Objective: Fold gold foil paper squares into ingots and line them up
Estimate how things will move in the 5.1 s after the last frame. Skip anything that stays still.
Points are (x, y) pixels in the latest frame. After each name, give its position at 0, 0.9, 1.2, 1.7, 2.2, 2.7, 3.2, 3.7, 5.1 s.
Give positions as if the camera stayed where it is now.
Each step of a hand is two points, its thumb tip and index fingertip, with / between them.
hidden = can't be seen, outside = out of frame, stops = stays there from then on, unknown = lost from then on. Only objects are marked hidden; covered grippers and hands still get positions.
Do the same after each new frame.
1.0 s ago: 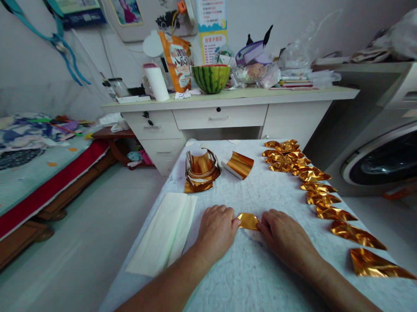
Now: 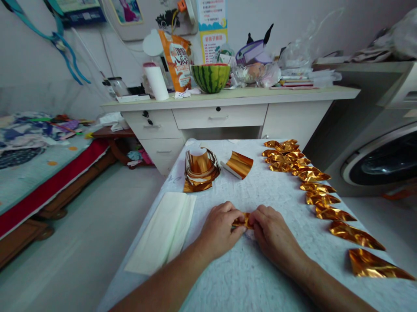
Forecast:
folded gold foil ingot: (244, 221) (244, 219) (246, 220) (248, 221) (246, 219) (246, 223) (247, 218) (249, 215) (249, 232)
left hand: (243, 227)/(244, 225) (234, 222)/(237, 221) (234, 222)/(238, 220) (234, 222)/(238, 220) (234, 221)/(238, 218) (244, 226)/(241, 231) (242, 222)/(238, 230) (237, 220)/(233, 229) (243, 224)/(243, 233)
right hand: (257, 223)/(251, 228) (247, 221)/(249, 219) (255, 221)/(251, 206) (268, 222)/(254, 205) (257, 224)/(255, 217) (254, 225)/(254, 225) (253, 220)/(255, 229) (255, 218)/(255, 225) (252, 222)/(257, 234)

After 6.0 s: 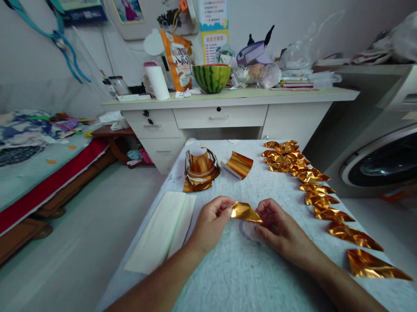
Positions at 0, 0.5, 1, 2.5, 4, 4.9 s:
folded gold foil ingot: (245, 212) (242, 212) (246, 218) (245, 222) (247, 221) (251, 222)
left hand: (232, 209)/(236, 205) (238, 219)/(241, 210) (236, 219)/(243, 215) (233, 218)/(242, 218) (236, 212)/(237, 223) (243, 217)/(238, 219)
right hand: (254, 224)/(258, 219) (257, 217)/(255, 218) (258, 222)/(257, 225) (257, 222)/(255, 227) (259, 220)/(259, 225) (267, 224)/(263, 221)

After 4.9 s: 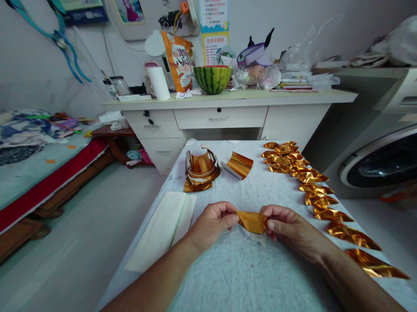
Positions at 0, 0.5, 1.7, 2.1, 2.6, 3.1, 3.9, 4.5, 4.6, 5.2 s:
left hand: (243, 217)/(238, 218) (243, 218)/(238, 220) (242, 215)/(240, 216) (238, 218)/(239, 217) (244, 233)/(248, 227) (235, 218)/(239, 220) (235, 217)/(241, 219) (236, 218)/(242, 220) (235, 217)/(240, 216) (234, 219)/(239, 224)
right hand: (267, 223)/(263, 221) (265, 225)/(262, 224) (260, 222)/(262, 225) (263, 213)/(257, 210) (260, 212)/(262, 216) (254, 218)/(256, 222) (257, 219)/(256, 226) (257, 217)/(256, 224) stops

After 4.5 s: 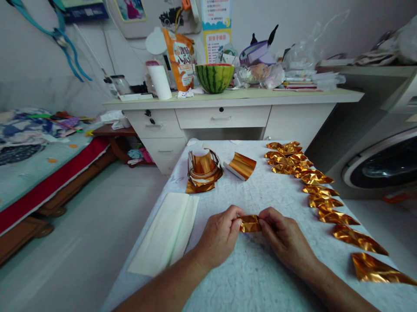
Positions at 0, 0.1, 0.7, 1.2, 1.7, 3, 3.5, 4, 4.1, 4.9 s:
folded gold foil ingot: (250, 224) (250, 224) (249, 224) (250, 225) (250, 222) (289, 177) (296, 158) hidden hidden hidden
left hand: (239, 221)/(245, 222) (238, 220)/(244, 218) (238, 221)/(243, 227) (239, 222)/(243, 229) (236, 217)/(240, 221) (240, 226)/(247, 225) (239, 227)/(246, 230) stops
right hand: (260, 220)/(259, 227) (261, 220)/(259, 225) (261, 220)/(258, 226) (260, 221)/(257, 227) (263, 223)/(262, 224) (308, 182)/(306, 182) (306, 158)/(303, 157) (294, 162)/(291, 160) (279, 168)/(276, 168) (247, 181)/(242, 184)

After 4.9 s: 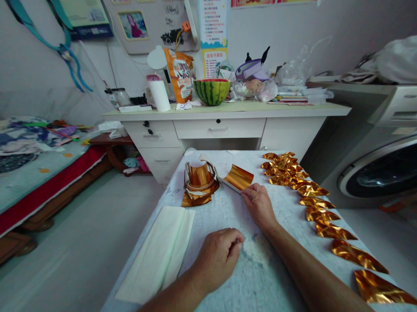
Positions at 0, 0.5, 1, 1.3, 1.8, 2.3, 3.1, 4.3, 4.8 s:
gold foil sheet with white back: (238, 179) (242, 190) (248, 217) (245, 215) (243, 224) (246, 239) (246, 238) (244, 233) (243, 232)
left hand: (237, 246)/(243, 250) (232, 230)/(232, 222) (230, 233)/(229, 220) (228, 224)/(227, 228) (227, 225)/(221, 204) (227, 240)/(235, 229) (234, 244)/(243, 232) (229, 235)/(232, 217) (227, 234)/(237, 221)
right hand: (244, 194)/(240, 196) (252, 202)/(251, 202) (264, 214)/(269, 215) (261, 217)/(262, 206) (260, 221)/(257, 208) (263, 230)/(257, 228) (266, 254)/(255, 253) (257, 231)/(262, 231) (258, 233)/(254, 235)

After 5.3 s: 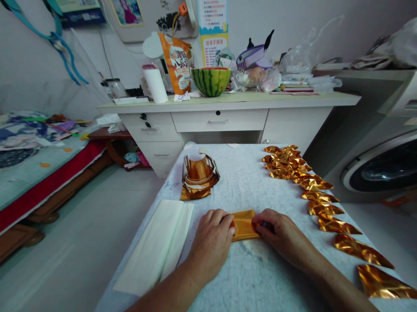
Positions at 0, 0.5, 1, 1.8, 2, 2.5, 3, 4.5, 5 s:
left hand: (232, 227)/(237, 221) (232, 228)/(236, 218) (233, 229)/(236, 215) (233, 232)/(236, 218) (233, 232)/(236, 218) (232, 231)/(236, 218) (232, 230)/(234, 216) (227, 238)/(236, 217) (225, 239)/(235, 217)
right hand: (256, 224)/(251, 228) (257, 224)/(252, 226) (257, 224)/(251, 225) (259, 225)/(251, 224) (259, 225)/(251, 223) (258, 224)/(251, 223) (258, 224)/(250, 223) (233, 236)/(245, 221) (250, 233)/(251, 210)

